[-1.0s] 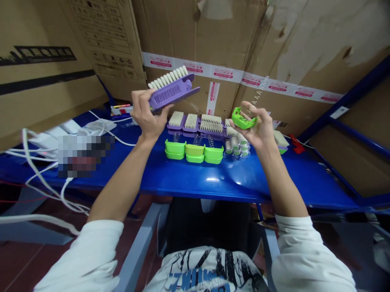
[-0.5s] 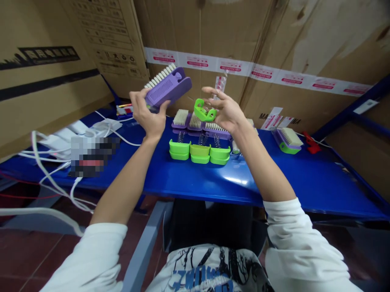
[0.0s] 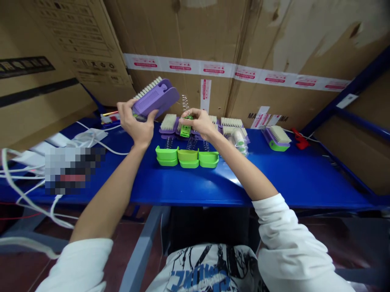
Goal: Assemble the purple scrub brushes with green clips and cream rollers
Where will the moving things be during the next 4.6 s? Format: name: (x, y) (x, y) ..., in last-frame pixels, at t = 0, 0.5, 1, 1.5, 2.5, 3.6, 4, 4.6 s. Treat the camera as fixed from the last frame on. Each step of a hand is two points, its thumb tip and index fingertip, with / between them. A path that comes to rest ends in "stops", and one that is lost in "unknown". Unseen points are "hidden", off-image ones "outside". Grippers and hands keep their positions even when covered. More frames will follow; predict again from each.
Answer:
purple scrub brush with cream bristles: (155, 97) (158, 103) (161, 102) (178, 109) (207, 111) (248, 127) (245, 126) (220, 126)
green clip with metal spring: (186, 127) (183, 143) (184, 143) (185, 142) (185, 142) (185, 142) (185, 142) hidden
clear plastic roller cover: hidden hidden hidden hidden (181, 135) hidden hidden (209, 174)
left hand: (157, 108)/(137, 102) (160, 113)/(144, 104) (163, 113)/(146, 104) (174, 123)/(158, 106) (196, 134)/(186, 118) (232, 201)/(230, 181) (231, 188)/(239, 175) (205, 141)/(211, 126)
right hand: (177, 120)/(184, 118) (179, 135)/(177, 127) (179, 142)/(180, 135) unknown

